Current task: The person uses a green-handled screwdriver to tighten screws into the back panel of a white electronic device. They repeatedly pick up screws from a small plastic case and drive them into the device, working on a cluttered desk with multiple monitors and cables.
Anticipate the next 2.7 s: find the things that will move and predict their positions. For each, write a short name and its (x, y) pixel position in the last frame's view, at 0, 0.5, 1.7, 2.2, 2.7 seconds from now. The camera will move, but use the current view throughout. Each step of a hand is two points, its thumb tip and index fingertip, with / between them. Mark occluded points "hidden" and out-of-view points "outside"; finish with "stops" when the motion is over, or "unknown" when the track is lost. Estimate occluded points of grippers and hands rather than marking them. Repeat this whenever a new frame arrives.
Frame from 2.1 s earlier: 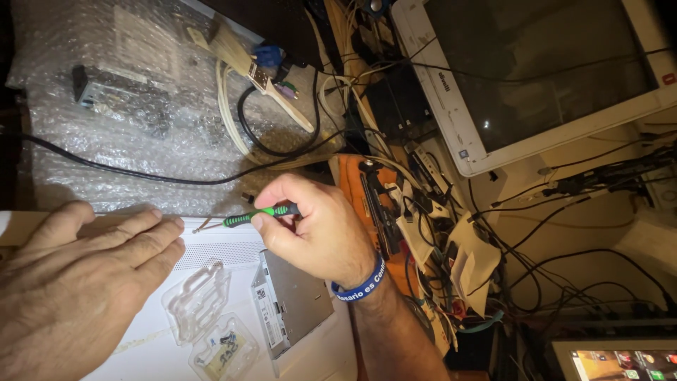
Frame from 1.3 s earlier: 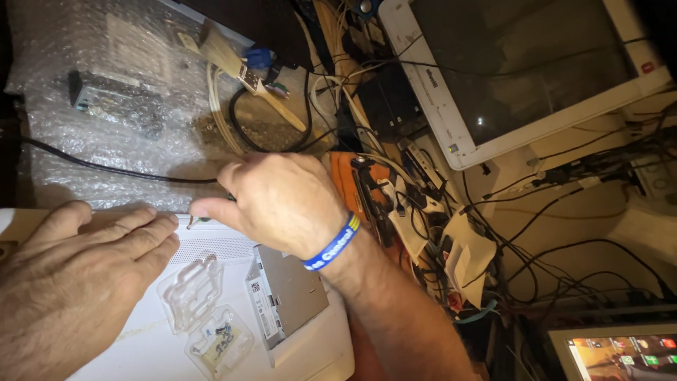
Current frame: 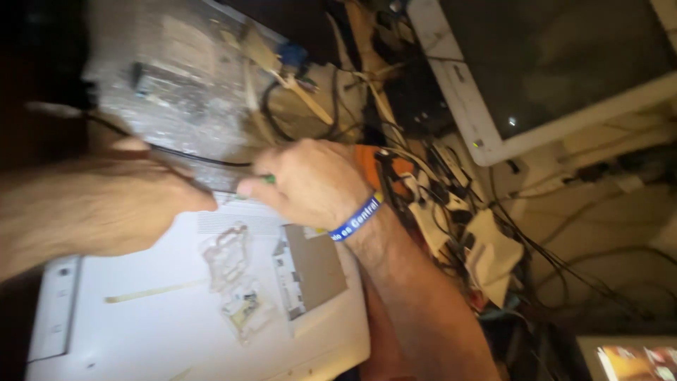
green and black screwdriver: (264, 181) (260, 179) (337, 338) (296, 335) (299, 337)
left hand: (162, 216)/(185, 223) (163, 224)/(206, 217) unknown
right hand: (238, 186)/(273, 181) (235, 188)/(265, 176) (354, 352)/(361, 341) (299, 344)/(311, 334) (306, 351)/(319, 338)

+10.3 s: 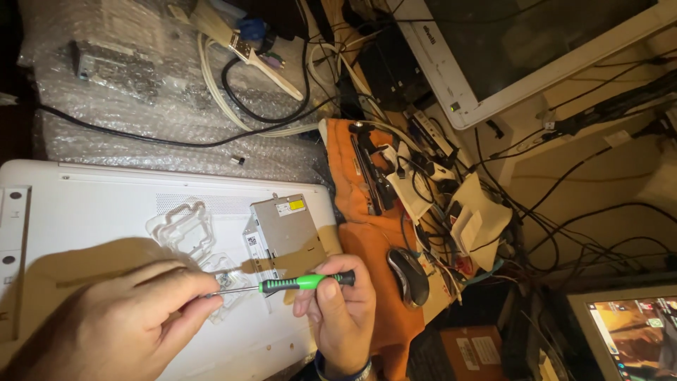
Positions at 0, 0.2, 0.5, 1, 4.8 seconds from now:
green and black screwdriver: (291, 284) (296, 293) (286, 301) (288, 302) (347, 175)
left hand: (209, 301)/(215, 287) (205, 302)/(200, 301) (209, 316)/(183, 315) (207, 318)/(182, 314) unknown
right hand: (327, 283)/(322, 276) (331, 293)/(328, 286) (324, 305)/(320, 295) (322, 306)/(323, 296) (355, 172)/(356, 164)

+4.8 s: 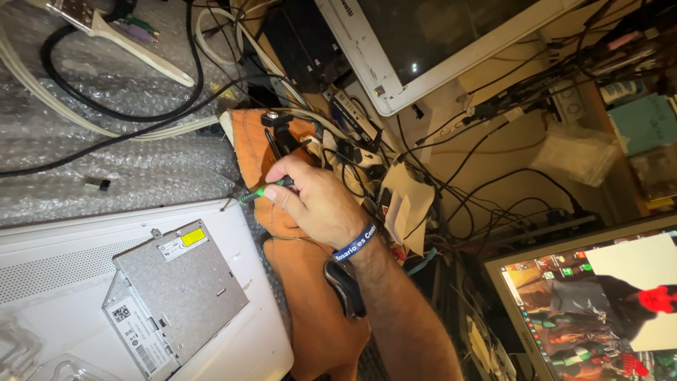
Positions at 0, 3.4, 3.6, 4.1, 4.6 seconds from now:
green and black screwdriver: (259, 193) (259, 188) (259, 190) (258, 192) (216, 279)
right hand: (269, 188)/(270, 177) (262, 189)/(259, 172) (264, 189)/(261, 174) (264, 191)/(261, 175) (238, 273)/(240, 262)

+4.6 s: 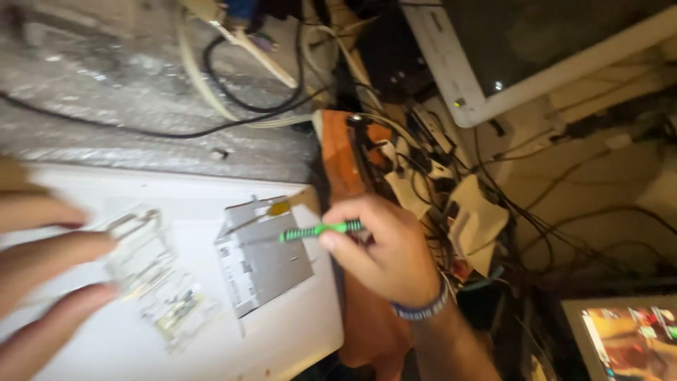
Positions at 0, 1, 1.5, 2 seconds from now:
green and black screwdriver: (307, 232) (235, 295) (236, 296) (257, 306)
left hand: (128, 286)/(130, 244) (136, 346)/(102, 339) (134, 339)/(108, 324) (161, 323)/(168, 314)
right hand: (324, 231)/(328, 222) (248, 305)/(251, 285) (252, 306)/(257, 283) (279, 312)/(286, 289)

